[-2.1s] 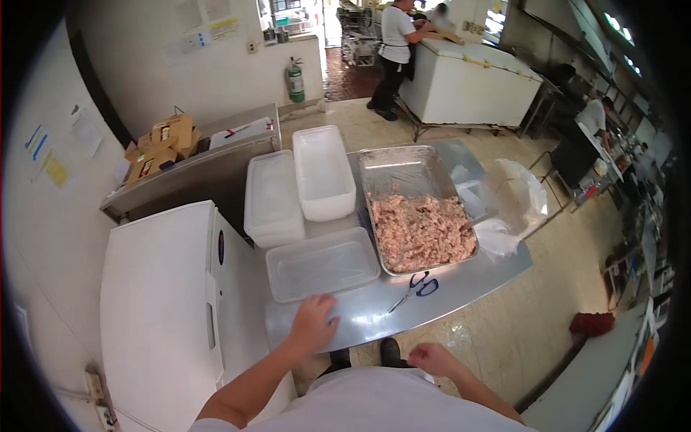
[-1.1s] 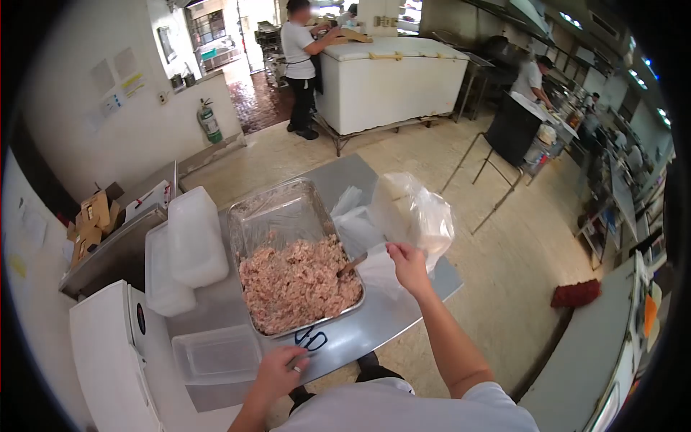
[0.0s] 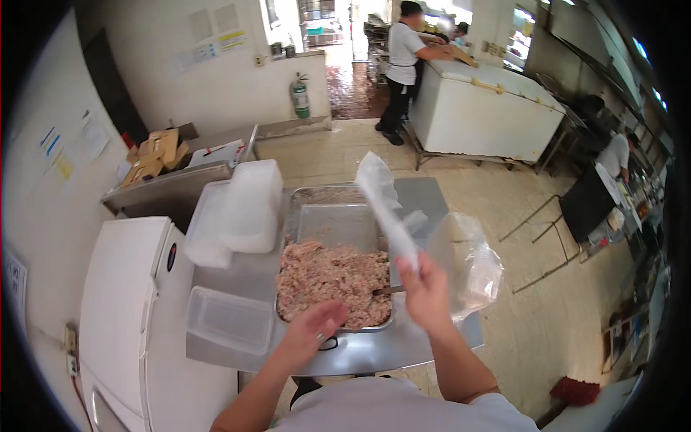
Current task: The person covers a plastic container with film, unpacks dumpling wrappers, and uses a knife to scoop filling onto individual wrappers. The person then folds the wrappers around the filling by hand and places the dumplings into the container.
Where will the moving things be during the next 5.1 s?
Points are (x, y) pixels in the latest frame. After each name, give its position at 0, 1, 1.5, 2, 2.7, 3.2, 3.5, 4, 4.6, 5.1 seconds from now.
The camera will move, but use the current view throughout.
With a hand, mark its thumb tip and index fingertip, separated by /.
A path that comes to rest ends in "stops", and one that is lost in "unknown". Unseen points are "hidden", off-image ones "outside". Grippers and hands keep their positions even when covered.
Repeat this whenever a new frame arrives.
clear plastic film sheet: (389, 219) (358, 333) (406, 350) (437, 348) (411, 354) (417, 344) (428, 351) hidden hidden (426, 330)
left hand: (335, 320)/(341, 304) (309, 293)/(309, 291) (408, 344)/(406, 343) (374, 339)/(374, 338) (365, 338)/(366, 322) (374, 331)/(377, 315) (373, 337)/(373, 325) (369, 331)/(370, 319) stops
right hand: (400, 262)/(395, 265) (436, 334)/(434, 315) (420, 356)/(419, 347) (436, 346)/(439, 345) (389, 340)/(394, 342) (391, 319)/(392, 316) (401, 330)/(404, 318) (385, 319)/(389, 319) (389, 305)/(382, 302) (416, 312)/(414, 304)

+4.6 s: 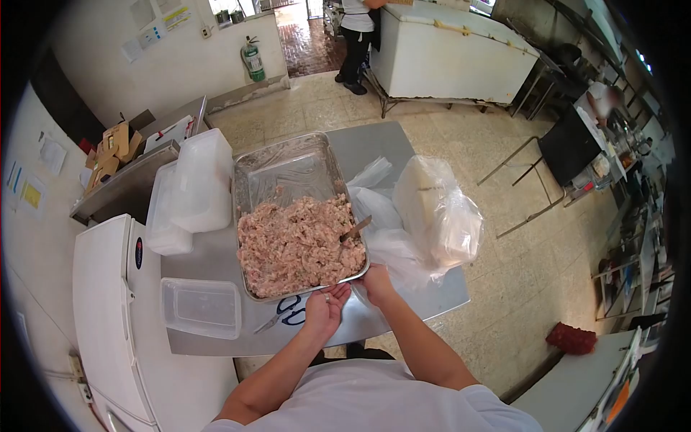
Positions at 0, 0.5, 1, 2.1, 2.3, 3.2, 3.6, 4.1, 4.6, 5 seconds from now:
clear plastic film sheet: hidden (400, 292) (400, 290) (324, 333) (266, 309) (184, 310) (179, 307) (182, 308) (190, 303) (191, 304)
left hand: (336, 299)/(337, 284) (334, 300)/(337, 286) (392, 300)/(392, 269) (295, 303)/(301, 300) (223, 295)/(229, 294) (154, 295)/(158, 294) (157, 295)/(157, 289) (158, 296)/(160, 290) (167, 291)/(167, 289) (185, 306)/(177, 292)
right hand: (357, 265)/(350, 263) (386, 272)/(383, 263) (390, 253)/(392, 256) (349, 337)/(347, 344) (306, 316)/(308, 327) (209, 295)/(213, 303) (200, 296)/(205, 279) (196, 293)/(201, 291) (209, 320)/(202, 315) (208, 319)/(201, 316)

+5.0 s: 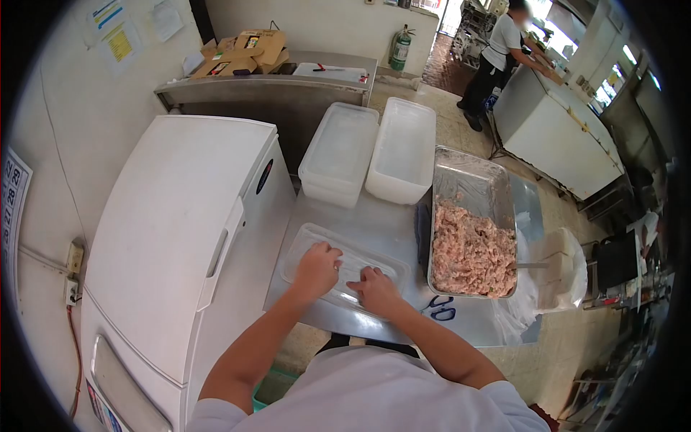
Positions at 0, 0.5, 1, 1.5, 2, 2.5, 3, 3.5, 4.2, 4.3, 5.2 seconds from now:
left hand: (340, 270)/(334, 251) (338, 296)/(328, 246) (340, 286)/(330, 247) (333, 295)/(327, 248) (338, 317)/(342, 294) (335, 317)/(342, 297) (343, 288)/(332, 253) (342, 304)/(332, 252) (343, 302)/(341, 290) (349, 302)/(347, 289) (498, 328)/(497, 324)
right hand: (362, 292)/(350, 287) (379, 300)/(380, 292) (369, 304)/(364, 296) (373, 309)/(355, 304) (364, 298)/(353, 278) (351, 297)/(343, 274) (360, 303)/(361, 280) (371, 299)/(381, 275) (363, 327)/(367, 307) (364, 326)/(367, 307) (563, 308)/(569, 302)

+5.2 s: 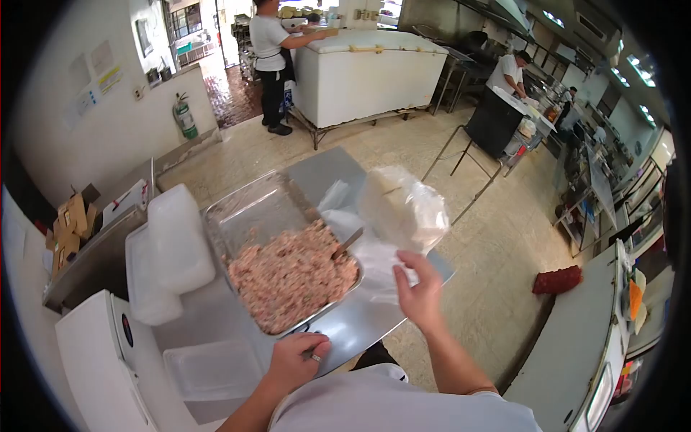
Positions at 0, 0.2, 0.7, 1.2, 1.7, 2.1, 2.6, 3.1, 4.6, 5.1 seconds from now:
large plastic bag of wrapper packs: (404, 208) (404, 210) (395, 218) (396, 213) (400, 215) (400, 215) (402, 213) (402, 211) (422, 199) (415, 205)
left hand: (327, 346)/(324, 342) (408, 276)/(405, 271) (412, 193)/(410, 187) (415, 177)/(415, 170) (419, 188)/(417, 181) (417, 187)/(414, 184) (414, 185)/(411, 183) (414, 182)/(409, 182) (430, 181)/(426, 163) (429, 198)/(431, 192)
right hand: (398, 268)/(400, 256) (453, 212)/(456, 201) (429, 187)/(424, 186) (425, 184)/(422, 179) (426, 182)/(427, 177) (427, 184)/(427, 178) (431, 180)/(433, 177) (431, 183)/(434, 180) (468, 179)/(465, 170) (453, 197)/(452, 194)

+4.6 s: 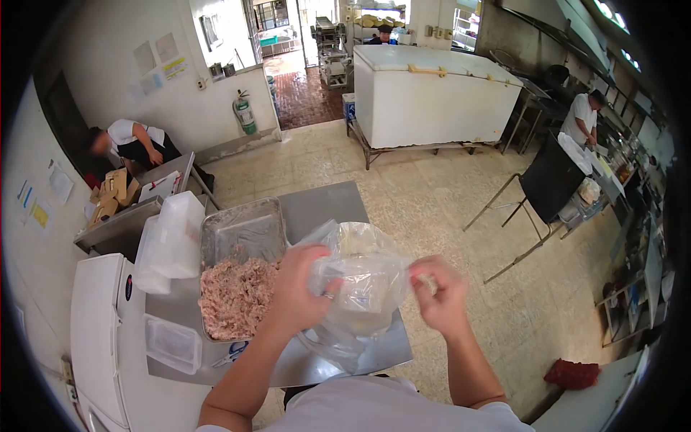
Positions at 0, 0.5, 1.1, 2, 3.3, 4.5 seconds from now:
stack of square dumpling wrappers: hidden hidden hidden (347, 256) (403, 335) (243, 370)
small clear plastic wrapping: hidden hidden hidden (346, 257) (387, 339) (233, 372)
blue-handled scissors: (232, 353) (232, 353) (232, 353) (232, 353) (232, 353) (181, 381)
left hand: (336, 274)/(329, 253) (347, 288)/(350, 282) (334, 313)/(344, 305) (350, 252)/(349, 238) (294, 349)/(303, 336) (185, 396)/(183, 396)
right hand: (412, 281)/(412, 267) (390, 294)/(388, 290) (389, 298)/(381, 289) (361, 333)/(360, 319) (383, 375)/(402, 326) (242, 385)/(228, 366)

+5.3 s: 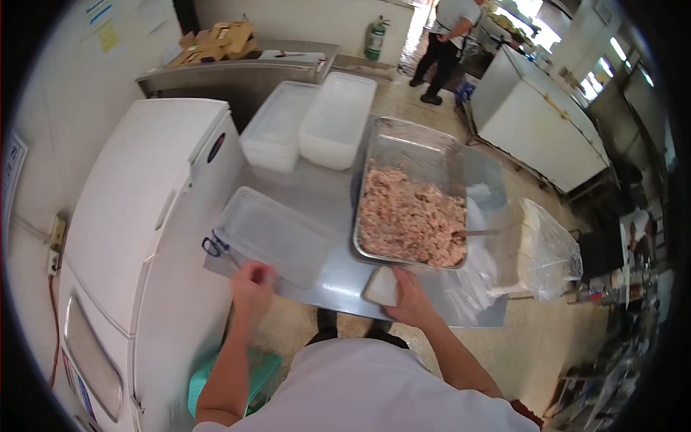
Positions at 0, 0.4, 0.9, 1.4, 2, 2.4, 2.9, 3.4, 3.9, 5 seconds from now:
small clear plastic wrapping: (382, 287) (397, 288) (376, 288) (383, 294) (376, 299) (408, 276) (396, 287) (394, 286) (399, 282) (390, 290)
left hand: (274, 269)/(267, 271) (389, 290)/(387, 282) (346, 288)/(344, 289) (386, 296)/(375, 280) (362, 327)/(363, 318) (393, 298)/(394, 272) (372, 278)/(372, 270) (404, 304)/(392, 267) (408, 307)/(394, 264) (380, 278)/(371, 270)
right hand: (387, 307)/(397, 268) (412, 299)/(418, 281) (395, 311)/(400, 302) (392, 325)/(392, 322) (405, 279)/(407, 276) (419, 299)/(419, 292) (429, 311)/(426, 306) (421, 292)/(416, 281) (421, 292)/(416, 282) (389, 308)/(396, 288)

